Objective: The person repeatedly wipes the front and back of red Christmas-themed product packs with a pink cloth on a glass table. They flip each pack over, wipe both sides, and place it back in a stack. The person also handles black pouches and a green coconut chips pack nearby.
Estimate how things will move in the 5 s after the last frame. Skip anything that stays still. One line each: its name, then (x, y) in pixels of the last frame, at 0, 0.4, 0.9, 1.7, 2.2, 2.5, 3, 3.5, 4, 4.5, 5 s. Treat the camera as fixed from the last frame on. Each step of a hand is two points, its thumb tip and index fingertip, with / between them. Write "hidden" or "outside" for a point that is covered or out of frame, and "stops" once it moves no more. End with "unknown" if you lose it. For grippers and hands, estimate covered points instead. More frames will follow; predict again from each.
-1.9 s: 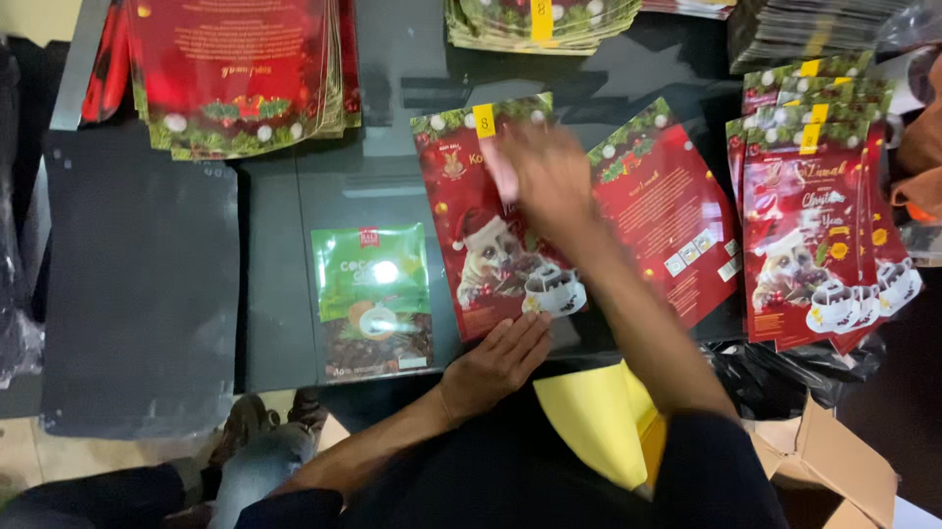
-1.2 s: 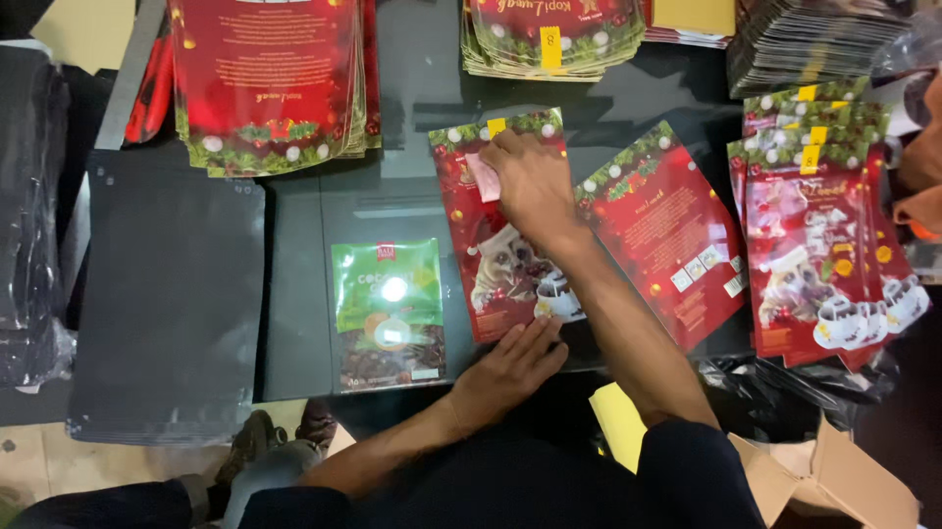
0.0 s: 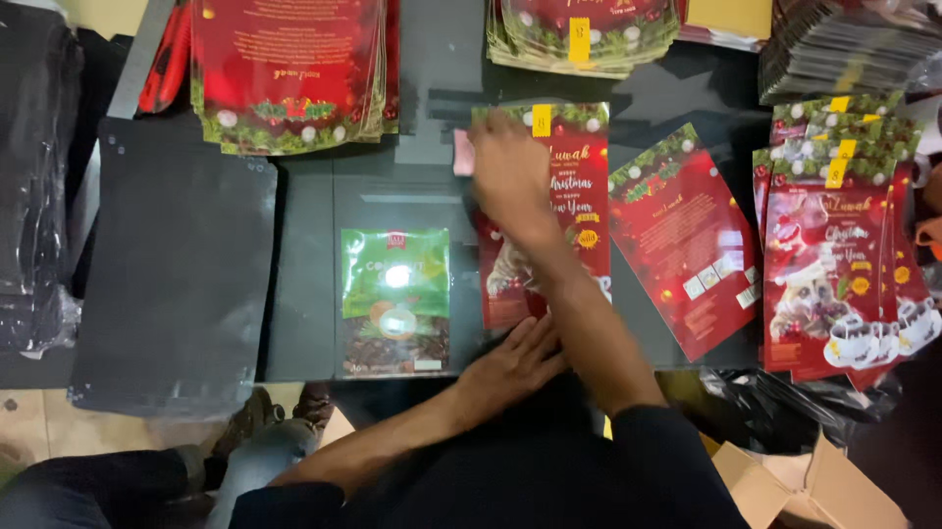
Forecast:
pink folded cloth: (465, 153) (506, 335) (483, 167) (526, 222) (630, 357) (563, 326) (572, 197) (524, 291) (547, 300) (503, 191) (622, 356)
pouch with red Christmas front: (545, 215) (536, 213) (535, 211) (547, 218) (546, 223) (545, 230) (542, 256) (538, 278) (501, 260) (497, 264) (498, 255)
left hand: (554, 363)/(577, 345) (538, 350)/(548, 342) (525, 347)/(549, 309) (510, 318)/(518, 207) (525, 326)/(540, 234) (576, 367)/(588, 360) (575, 393)/(596, 363) (599, 404)/(584, 353) (525, 321)/(513, 321) (521, 319)/(489, 240) (531, 299)/(521, 219)
right hand: (487, 157)/(478, 142) (503, 313)/(492, 306) (516, 185)/(488, 160) (560, 267)/(541, 242) (633, 379)/(599, 373) (589, 318)/(569, 294) (608, 221)/(584, 196) (548, 290)/(536, 274) (568, 293)/(553, 274) (519, 194)/(514, 190) (642, 377)/(623, 344)

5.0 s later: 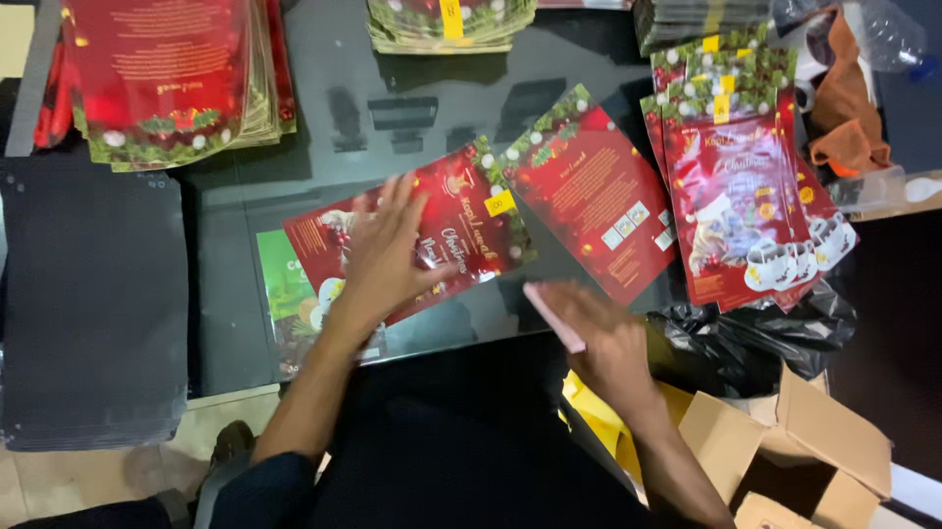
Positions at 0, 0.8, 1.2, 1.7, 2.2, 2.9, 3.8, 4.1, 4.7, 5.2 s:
pink folded cloth: (555, 317) (476, 154) (594, 264) (584, 208) (597, 193) stops
pouch with red Christmas front: (411, 238) (413, 240) (424, 282) (399, 265) (425, 255) stops
red back label with barcode: (156, 56) (156, 56) (156, 56) (156, 56) (156, 56) (244, 100) (471, 365) (472, 372) (482, 369) (437, 333)
yellow backing sheet: hidden hidden hidden hidden hidden hidden hidden (477, 284) (505, 300) (514, 266)
left hand: (454, 276)/(428, 201) (502, 252)/(461, 163) (508, 331)/(507, 230) (505, 344)/(504, 333) (380, 251)/(390, 235) (320, 214)/(315, 213) (460, 297)/(477, 274) (472, 301)/(474, 279) (489, 321)/(488, 310) (336, 266)/(334, 273)
right hand: (561, 327)/(537, 299) (492, 152)/(467, 152) (580, 258)/(582, 252) (566, 197)/(576, 161) (468, 283)/(467, 230) (485, 275)/(495, 227) (477, 281)/(482, 243) (477, 283)/(482, 271) (545, 280)/(543, 222) (519, 298)/(484, 258)

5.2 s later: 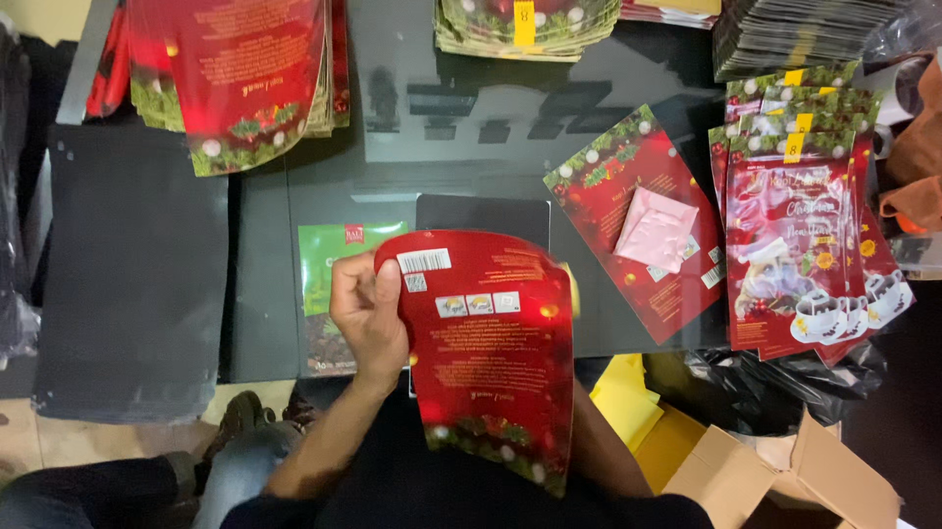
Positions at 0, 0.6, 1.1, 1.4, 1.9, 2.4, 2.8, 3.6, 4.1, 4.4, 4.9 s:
pouch with red Christmas front: (483, 216) hidden hidden hidden hidden hidden hidden hidden hidden (578, 292) (507, 291)
red back label with barcode: (486, 353) (490, 299) (480, 285) (483, 283) (485, 287) (485, 298) (562, 271) (563, 273) (555, 289) (485, 278) (504, 289)
yellow backing sheet: (571, 291) hidden hidden hidden hidden hidden hidden hidden (501, 210) (496, 265) (791, 346)
left hand: (389, 269)/(385, 274) (429, 206)/(428, 226) (421, 200)/(421, 221) (423, 199)/(421, 221) (422, 198)/(421, 221) (425, 203)/(413, 194) (449, 339)/(463, 312) (472, 259)/(485, 215) (499, 339)/(479, 230) (509, 282)/(485, 220) (504, 289)/(493, 234)
right hand: (571, 324)/(537, 276) (556, 229)/(571, 203) (549, 225)/(546, 210) (553, 224)/(548, 208) (553, 229)/(548, 214) (545, 225)/(543, 217) (464, 281)/(486, 201) (452, 339)/(476, 269) (605, 294)/(702, 263) (496, 309)/(508, 284) (772, 327)/(834, 331)

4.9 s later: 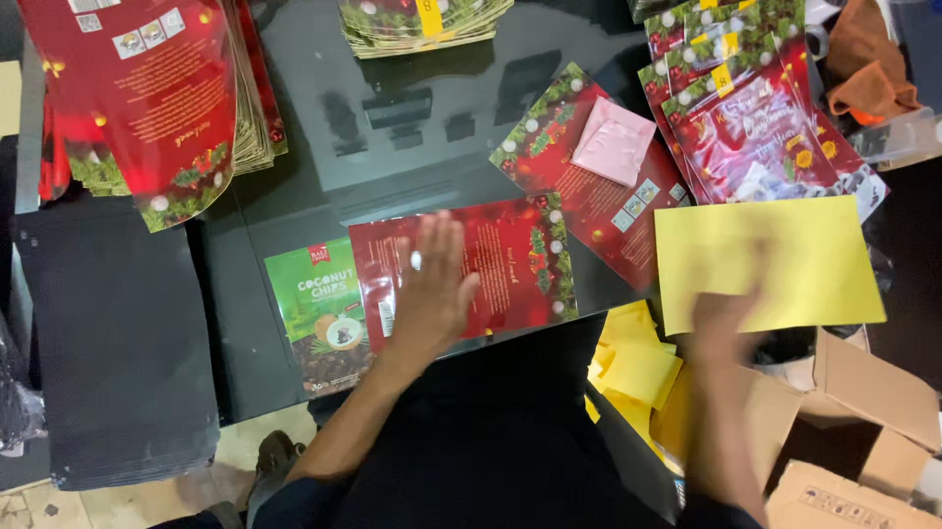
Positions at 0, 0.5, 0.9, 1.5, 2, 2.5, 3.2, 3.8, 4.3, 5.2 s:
pink folded cloth: (614, 141) (614, 141) (576, 197) (505, 286) (466, 256) (418, 171) (412, 234) (370, 193) (460, 339) (513, 281)
pouch with red Christmas front: (465, 273) (460, 275) (404, 253) (458, 211) (448, 210) (452, 215) (457, 214) (460, 210) (450, 213) (451, 209)
red back label with barcode: (465, 273) (460, 275) (404, 253) (458, 211) (448, 210) (452, 215) (457, 214) (460, 210) (450, 213) (451, 209)
left hand: (471, 274)/(445, 223) (433, 307)/(403, 240) (417, 335)/(392, 289) (512, 328)/(522, 305) (506, 335)/(518, 309) (505, 340)/(516, 314) (508, 346)/(515, 327) (440, 341)/(448, 315) (442, 314)/(396, 206) (500, 332)/(517, 310)
right hand: (740, 250)/(797, 239) (550, 231)/(554, 190) (566, 233)/(581, 171) (510, 292)/(484, 267) (477, 233)/(479, 239) (455, 183)/(446, 183) (450, 220)/(429, 217) (415, 200)/(408, 187) (494, 343)/(456, 330) (515, 270)/(505, 264)

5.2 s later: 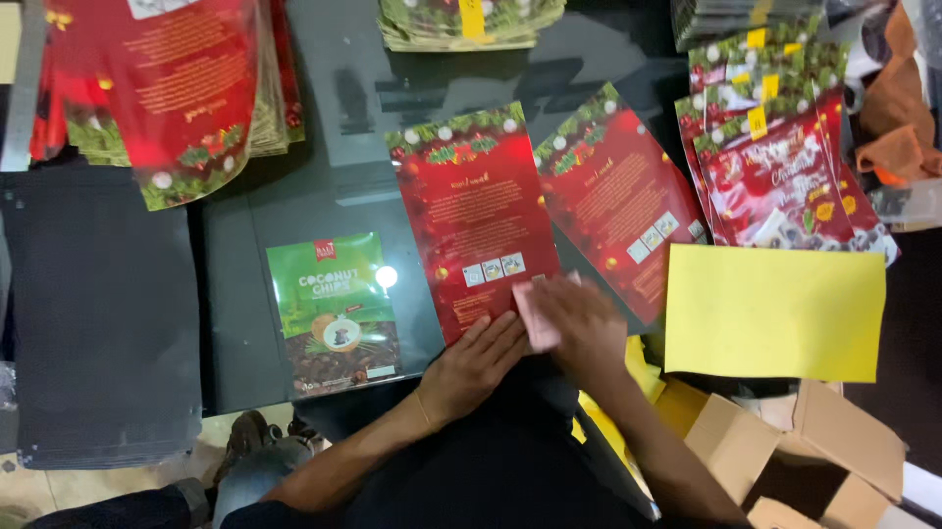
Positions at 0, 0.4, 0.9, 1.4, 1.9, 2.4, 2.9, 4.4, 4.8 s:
pink folded cloth: (539, 314) (500, 196) (455, 164) (425, 242) (492, 384) (535, 329) (451, 230) (530, 250) (582, 230)
pouch with red Christmas front: (475, 223) (474, 221) (478, 228) (474, 225) (468, 230) (445, 266) (444, 269) (424, 256) (451, 333)
red back label with barcode: (475, 223) (474, 220) (479, 227) (476, 224) (469, 229) (445, 265) (446, 268) (423, 254) (449, 330)
left hand: (511, 355)/(531, 334) (499, 354)/(526, 336) (513, 356)/(527, 335) (501, 353)/(510, 348) (515, 252)/(520, 230) (478, 343)/(467, 343) (457, 325)/(397, 248) (509, 283)/(489, 176) (504, 406)/(533, 305)
right hand: (533, 294)/(523, 286) (514, 202)/(496, 199) (471, 152)/(460, 140) (430, 242)/(415, 225) (497, 362)/(480, 347) (551, 309)/(532, 303) (449, 221)/(443, 208) (522, 230)/(540, 238) (594, 271)/(581, 223)

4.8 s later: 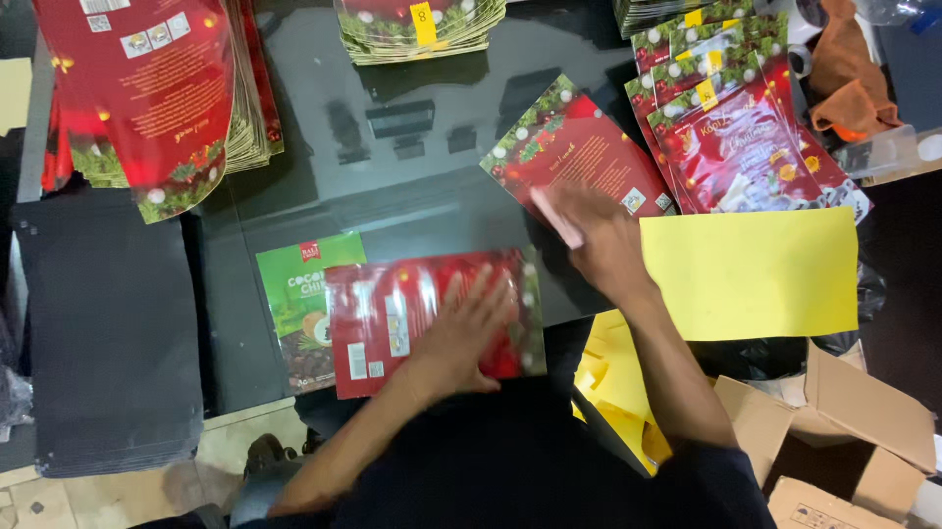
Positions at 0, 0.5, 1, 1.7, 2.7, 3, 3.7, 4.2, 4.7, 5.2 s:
pink folded cloth: (556, 217) (551, 178) stops
pouch with red Christmas front: (436, 322) (442, 340) (500, 237) (725, 164) stops
yellow backing sheet: (751, 273) (804, 366) (768, 401) hidden hidden hidden hidden hidden hidden hidden
plain black pouch: (109, 329) (109, 329) (109, 329) (290, 313) (342, 303) (339, 309) (303, 270) stops
red Christmas front label: (419, 10) (419, 10) (419, 10) (419, 10) outside (403, 7) (443, 290) (454, 363) (456, 357) (452, 364)
left hand: (496, 392)/(513, 290) (489, 422)/(527, 342) (369, 262)/(385, 260) (348, 317)/(350, 284) (464, 281)/(437, 236) (407, 258)/(406, 219) (412, 268)/(397, 221) (440, 303)/(450, 280) (447, 289)/(453, 264) (454, 303)/(452, 292)
right hand: (570, 253)/(551, 209) (645, 337)/(656, 332) (594, 270)/(599, 262) (556, 175)/(577, 131) (450, 31)/(443, 35) (490, 68)/(484, 90) (461, 380)/(469, 379) (434, 281)/(439, 271) (454, 281)/(457, 263) (476, 285)/(469, 249)

